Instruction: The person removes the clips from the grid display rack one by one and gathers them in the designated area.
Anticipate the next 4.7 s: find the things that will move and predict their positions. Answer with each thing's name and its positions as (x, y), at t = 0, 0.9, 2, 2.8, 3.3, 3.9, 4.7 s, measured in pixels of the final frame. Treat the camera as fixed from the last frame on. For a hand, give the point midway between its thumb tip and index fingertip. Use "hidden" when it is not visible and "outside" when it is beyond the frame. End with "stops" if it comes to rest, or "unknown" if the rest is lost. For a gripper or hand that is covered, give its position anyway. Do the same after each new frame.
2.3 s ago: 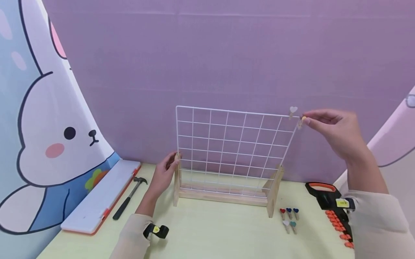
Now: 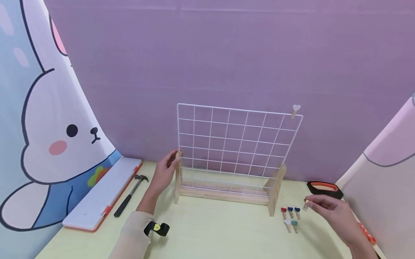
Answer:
wooden clip with yellow heart: (306, 204) (305, 224) (302, 224) stops
right hand: (307, 202) (302, 220) (298, 221) (305, 217) (316, 176) (312, 131) (305, 108)

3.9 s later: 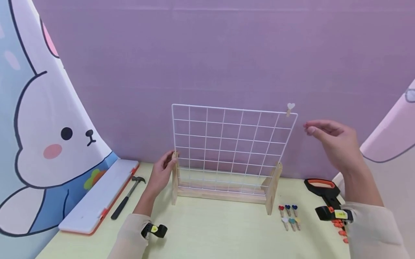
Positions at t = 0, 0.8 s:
right hand: (307, 129) (299, 107)

